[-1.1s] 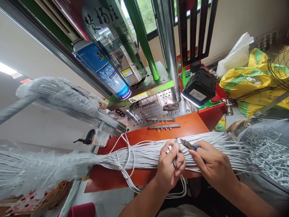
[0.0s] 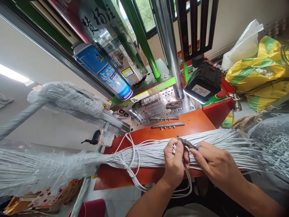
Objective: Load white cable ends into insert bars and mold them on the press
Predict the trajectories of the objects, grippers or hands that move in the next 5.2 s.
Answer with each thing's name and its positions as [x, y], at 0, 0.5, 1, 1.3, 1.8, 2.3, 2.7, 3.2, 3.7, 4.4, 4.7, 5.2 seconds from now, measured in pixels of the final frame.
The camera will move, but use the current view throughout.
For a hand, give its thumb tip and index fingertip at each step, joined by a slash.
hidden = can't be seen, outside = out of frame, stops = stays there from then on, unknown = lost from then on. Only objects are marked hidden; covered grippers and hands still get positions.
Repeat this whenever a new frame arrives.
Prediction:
blue-handled flush cutters: [192, 146] [192, 145] [196, 144] [193, 146] [193, 147] [194, 148] [193, 148] [200, 147] [187, 148] [168, 123] [169, 121] [170, 120]
small bunch of white cables: [186, 169] [186, 169] [186, 171] [187, 170] [188, 171] [189, 171] [189, 173] [192, 175] [181, 159] [163, 143] [164, 140] [166, 141]
left hand: [181, 142]/[182, 151] [178, 140]/[180, 148] [178, 139]/[180, 149] [178, 140]/[180, 149] [178, 140]/[180, 149] [179, 140]/[182, 149] [180, 140]/[182, 149] [189, 143]/[192, 154] [163, 122]/[172, 133] [152, 115]/[155, 118] [155, 118]/[159, 118] [159, 120]/[164, 122]
right hand: [193, 152]/[201, 163] [193, 151]/[201, 160] [196, 150]/[203, 159] [193, 152]/[200, 161] [193, 152]/[203, 163] [194, 153]/[202, 164] [194, 153]/[202, 164] [194, 150]/[198, 158] [176, 154]/[184, 158] [165, 126]/[173, 129] [168, 124]/[176, 131] [168, 125]/[176, 129]

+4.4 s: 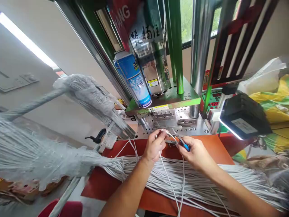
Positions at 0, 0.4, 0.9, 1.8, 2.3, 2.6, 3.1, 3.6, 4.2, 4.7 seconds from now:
left hand: [167, 131]/[168, 133] [170, 134]/[173, 135] [174, 138]/[178, 141] [173, 138]/[174, 138] [174, 138]/[176, 139] [174, 139]/[176, 140] [169, 136]/[172, 138] [170, 137]/[173, 139] [171, 136]/[173, 135] [174, 138]/[175, 138]

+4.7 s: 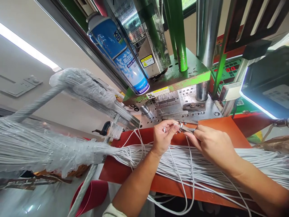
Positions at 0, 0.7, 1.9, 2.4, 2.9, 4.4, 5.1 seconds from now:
blue-handled flush cutters: [190, 130] [196, 133] [214, 145] [213, 163] [227, 167] [224, 167] [225, 165]
small bunch of white cables: [181, 157] [184, 165] [199, 186] [198, 193] [203, 197] [208, 200] [208, 199]
left hand: [178, 125]/[179, 124] [180, 129]/[182, 127] [188, 142]/[190, 139] [203, 150]/[197, 163] [201, 150]/[198, 164] [204, 156]/[205, 161] [206, 154]/[208, 161]
right hand: [187, 135]/[197, 141] [192, 137]/[201, 143] [212, 150]/[224, 157] [217, 169]/[234, 192] [225, 176]/[234, 186] [223, 173]/[237, 186] [223, 172]/[236, 186]

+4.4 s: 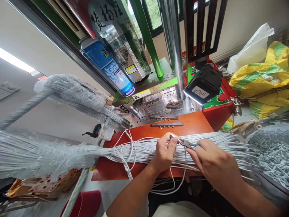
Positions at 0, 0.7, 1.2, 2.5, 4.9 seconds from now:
blue-handled flush cutters: [191, 145] [192, 144] [194, 143] [200, 144] [212, 152]
small bunch of white cables: [179, 169] [179, 168] [182, 167] [184, 168] [193, 175]
left hand: [176, 139]/[179, 143] [178, 138]/[181, 143] [181, 133]/[182, 145] [181, 137]/[183, 149] [195, 152]/[198, 163]
right hand: [189, 149]/[199, 157] [190, 149]/[199, 157] [192, 147]/[199, 156] [199, 149]/[205, 155] [211, 157]/[225, 168]

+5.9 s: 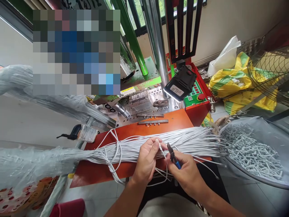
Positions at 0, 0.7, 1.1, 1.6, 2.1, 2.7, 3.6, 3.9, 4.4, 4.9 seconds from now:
blue-handled flush cutters: [174, 159] [167, 151] [167, 150] [171, 147] [170, 147] [170, 149] [169, 147] [171, 144] [170, 145] [170, 148]
small bunch of white cables: [164, 163] [157, 168] [157, 168] [158, 168] [160, 169] stops
left hand: [159, 141]/[162, 142] [153, 148]/[157, 149] [153, 148]/[157, 149] [154, 145]/[158, 146] [153, 145]/[157, 145] [154, 145]/[158, 145] [155, 144]/[159, 146] [155, 144]/[159, 144] [158, 143]/[163, 143] [159, 142]/[162, 143]
right hand: [166, 158]/[169, 168] [165, 155]/[169, 161] [166, 153]/[172, 162] [171, 152]/[176, 159] [169, 151]/[177, 156] [169, 153]/[179, 159] [169, 151]/[178, 158] [170, 150]/[179, 157] [170, 149]/[178, 155] [171, 150]/[180, 163]

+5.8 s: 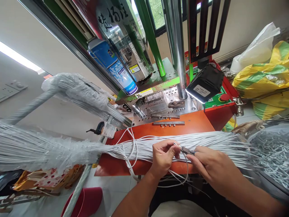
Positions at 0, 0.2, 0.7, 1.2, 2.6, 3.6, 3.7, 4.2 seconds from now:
blue-handled flush cutters: [190, 152] [190, 154] [189, 156] [194, 156] [197, 152] [198, 151] [199, 148] [197, 151]
small bunch of white cables: [179, 171] [179, 172] [179, 173] [180, 173] [187, 164] [187, 167] [190, 168] [189, 171]
left hand: [179, 146]/[180, 147] [179, 146]/[182, 151] [179, 146]/[182, 152] [178, 145]/[182, 146] [182, 153]/[183, 143] [179, 152]/[183, 145] [179, 148]/[184, 144] [185, 149]/[186, 150]
right hand: [189, 156]/[198, 167] [189, 156]/[202, 170] [188, 158]/[204, 173] [196, 160]/[200, 174] [198, 155]/[205, 165] [200, 154]/[208, 162] [201, 152]/[209, 160] [197, 156]/[207, 167]

